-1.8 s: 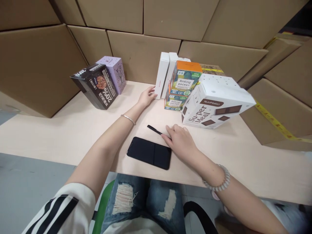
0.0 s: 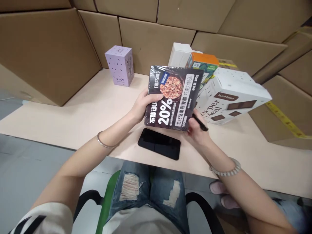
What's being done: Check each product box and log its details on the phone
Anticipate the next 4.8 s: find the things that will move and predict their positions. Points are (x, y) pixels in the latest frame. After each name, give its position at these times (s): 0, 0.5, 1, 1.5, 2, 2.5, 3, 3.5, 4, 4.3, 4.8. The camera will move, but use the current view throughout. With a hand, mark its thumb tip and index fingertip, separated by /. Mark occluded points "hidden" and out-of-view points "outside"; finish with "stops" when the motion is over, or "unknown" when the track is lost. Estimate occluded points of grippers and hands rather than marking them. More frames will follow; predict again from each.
dark brown 20% oat box: (173, 98) (164, 115) (162, 107) (184, 111) (165, 87) (166, 96) (167, 105) (170, 107) (171, 105) (172, 104) (162, 97)
black pen: (199, 122) (208, 122) (203, 125) (200, 130) (201, 128) (210, 127) (212, 137) (201, 150) (190, 132) (182, 128) (207, 108)
left hand: (163, 95)/(163, 90) (149, 83)/(158, 90) (157, 92)/(160, 95) (163, 125)/(166, 101) (156, 98)/(148, 84) unknown
right hand: (187, 116)/(182, 109) (175, 127)/(179, 116) (189, 118)/(190, 102) (180, 121)/(189, 109) (182, 123)/(199, 100) (195, 123)/(193, 112) (200, 130)/(192, 116) (188, 138)/(182, 123) (170, 114)/(172, 116) (166, 109)/(165, 111) (175, 114)/(180, 124)

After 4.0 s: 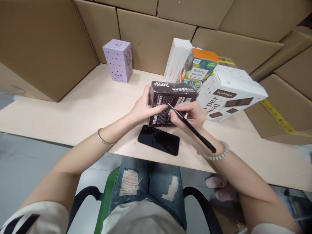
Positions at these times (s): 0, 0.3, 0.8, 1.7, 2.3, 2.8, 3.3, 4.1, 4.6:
dark brown 20% oat box: (171, 102) (171, 101) (161, 94) (148, 86) (151, 86) (153, 86) (159, 86) (170, 86) (174, 83)
black smartphone: (159, 140) (159, 140) (159, 140) (157, 139) (179, 112) (193, 105) (183, 107) (149, 140) (152, 142)
black pen: (191, 127) (183, 123) (206, 104) (168, 128) stops
left hand: (166, 110)/(157, 86) (165, 112)/(158, 91) (159, 100)/(147, 82) (146, 88)/(132, 77) unknown
right hand: (170, 111)/(172, 112) (167, 106)/(165, 107) (175, 111)/(180, 120) (160, 153)/(163, 133) (169, 129)/(189, 105) (174, 128)/(205, 101) (173, 127)/(192, 101) (154, 151)/(152, 132) (157, 138)/(158, 122)

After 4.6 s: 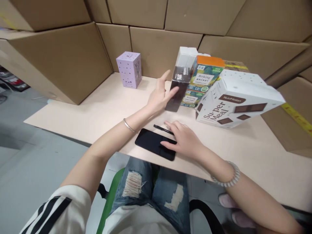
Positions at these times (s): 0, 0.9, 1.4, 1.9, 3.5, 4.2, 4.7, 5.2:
dark brown 20% oat box: (178, 88) (179, 79) stops
purple Find Tea box: (130, 70) (129, 69) (120, 70) (190, 93) (175, 91) (174, 87) (188, 104) (180, 110)
black pen: (168, 131) (141, 112) (155, 106) (203, 120) (219, 113) (224, 110) hidden hidden
left hand: (176, 90)/(168, 73) (136, 86)/(124, 77) (120, 84)/(119, 82) (168, 115)/(169, 89) (164, 111)/(164, 96) (165, 106)/(172, 99) (175, 126)/(170, 98) (165, 130)/(163, 91)
right hand: (160, 141)/(162, 125) (142, 114)/(141, 113) (150, 111)/(153, 106) (183, 120)/(188, 100) (214, 119)/(197, 106) (210, 118)/(199, 98) (184, 123)/(187, 104) (181, 133)/(184, 108)

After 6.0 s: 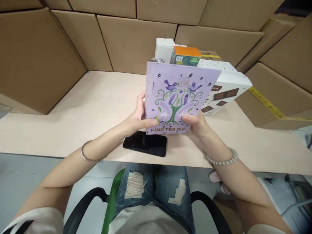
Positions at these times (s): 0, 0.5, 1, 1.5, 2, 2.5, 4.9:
purple Find Tea box: (177, 99) (174, 105) (173, 108) (173, 108) (159, 88) (136, 73) hidden
black smartphone: (145, 144) (145, 144) (145, 144) (145, 144) (145, 144) (145, 144) (193, 92)
black pen: hidden (244, 119) (208, 130) (214, 137) (200, 145) (164, 125) (162, 123)
left hand: (154, 120)/(150, 87) (159, 118)/(154, 99) (161, 118)/(155, 104) (164, 120)/(155, 102) (140, 106)/(142, 93) (127, 95)/(117, 80) unknown
right hand: (180, 115)/(172, 98) (213, 99)/(201, 92) (179, 121)/(184, 117) (182, 114)/(183, 120) (171, 126)/(179, 130) (177, 121)/(171, 122) (172, 121)/(203, 87)

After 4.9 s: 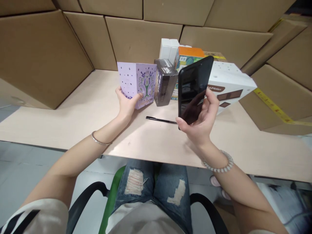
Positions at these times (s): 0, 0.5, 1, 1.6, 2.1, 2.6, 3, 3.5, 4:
purple Find Tea box: hidden (135, 82) (136, 82) (137, 83) (136, 80) (136, 81) (139, 77) (146, 71) hidden
black smartphone: (194, 91) (192, 92) (194, 92) (179, 99) (151, 130) (149, 133) stops
right hand: (173, 120)/(205, 87) (177, 121)/(202, 89) (172, 121)/(206, 88) (168, 122)/(190, 92) (159, 142)/(151, 119) (156, 144)/(150, 126) (155, 145)/(151, 127) (153, 144)/(150, 127) (152, 138)/(151, 124)

